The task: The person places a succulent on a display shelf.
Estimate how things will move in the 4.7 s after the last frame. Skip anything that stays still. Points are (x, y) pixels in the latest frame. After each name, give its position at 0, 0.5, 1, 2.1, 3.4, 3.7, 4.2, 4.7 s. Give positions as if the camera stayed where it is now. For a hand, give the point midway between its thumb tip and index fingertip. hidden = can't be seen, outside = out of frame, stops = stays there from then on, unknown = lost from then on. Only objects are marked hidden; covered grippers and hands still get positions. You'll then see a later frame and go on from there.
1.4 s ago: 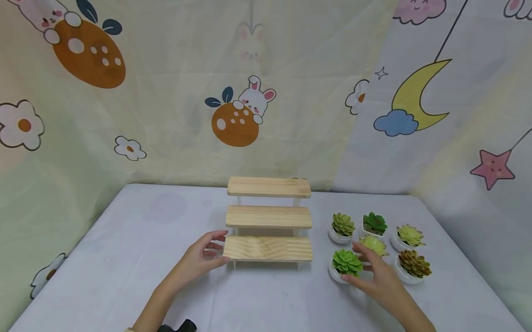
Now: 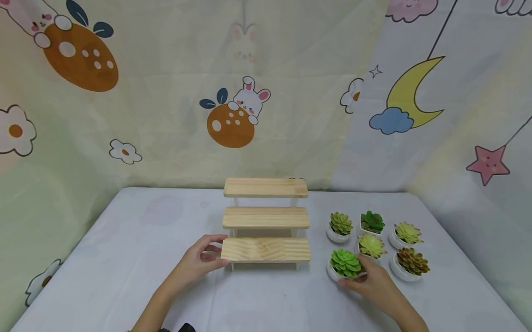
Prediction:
bright green succulent in round white pot: (343, 266) (342, 266) (341, 257) (294, 245) (258, 243) stops
right hand: (348, 271) (346, 273) (345, 261) (297, 252) (261, 248) stops

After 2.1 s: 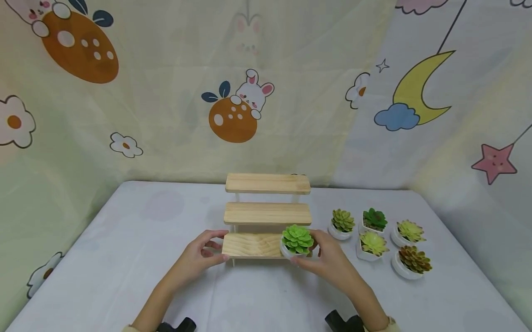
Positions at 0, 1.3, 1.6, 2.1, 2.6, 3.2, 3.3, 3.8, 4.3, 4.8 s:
bright green succulent in round white pot: (296, 243) (259, 240) (257, 240) stops
right hand: (299, 249) (263, 244) (262, 244) (262, 244) (262, 243) (261, 244) (263, 243) (285, 238) (313, 225) (349, 223)

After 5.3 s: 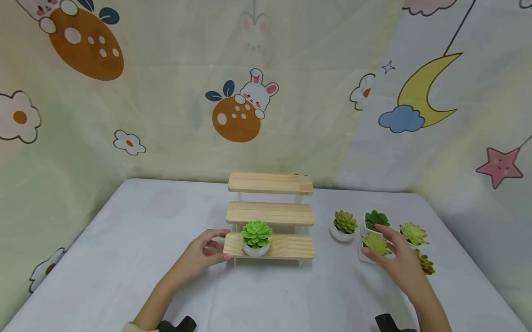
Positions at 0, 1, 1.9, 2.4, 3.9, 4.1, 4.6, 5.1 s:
pale yellow-green succulent in square white pot: (373, 246) (374, 248) (360, 249) (358, 249) (356, 245) (352, 242) (334, 239) (314, 243)
right hand: (372, 237) (383, 242) (373, 247) (369, 254) (366, 246) (360, 245) (343, 243) (323, 244)

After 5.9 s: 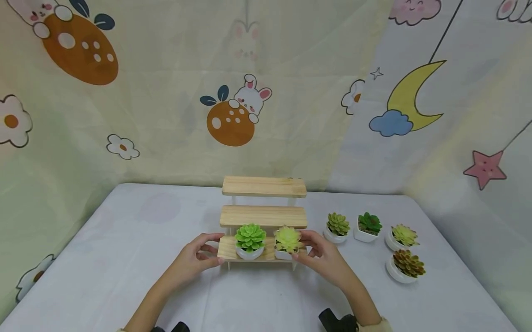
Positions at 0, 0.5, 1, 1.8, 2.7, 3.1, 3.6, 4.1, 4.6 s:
right hand: (296, 245) (291, 243) (292, 243) (292, 243) (333, 228) (346, 223) (347, 226) (345, 232) (342, 234)

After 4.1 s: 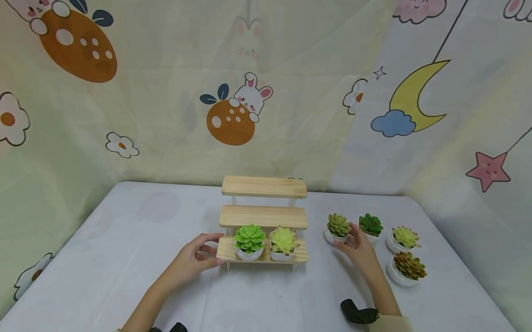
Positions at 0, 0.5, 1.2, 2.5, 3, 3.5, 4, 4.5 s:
olive green succulent in round white pot: (337, 229) (336, 229) (334, 228) (339, 221) (334, 215) (303, 210) (273, 205) (261, 205)
right hand: (346, 233) (343, 235) (341, 236) (344, 228) (337, 221) (305, 217) (276, 213) (265, 211)

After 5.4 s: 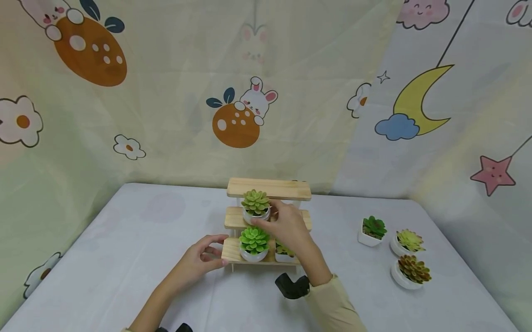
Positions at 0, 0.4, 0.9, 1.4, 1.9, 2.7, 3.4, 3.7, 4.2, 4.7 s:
dark green succulent in square white pot: (372, 231) (372, 231) (372, 231) (372, 231) (372, 231) (372, 231) (372, 231) (373, 231) (363, 227) (361, 226)
right hand: (259, 213) (258, 213) (259, 211) (279, 209) (318, 208) (377, 210) (383, 221) (382, 225) (373, 230) (371, 233)

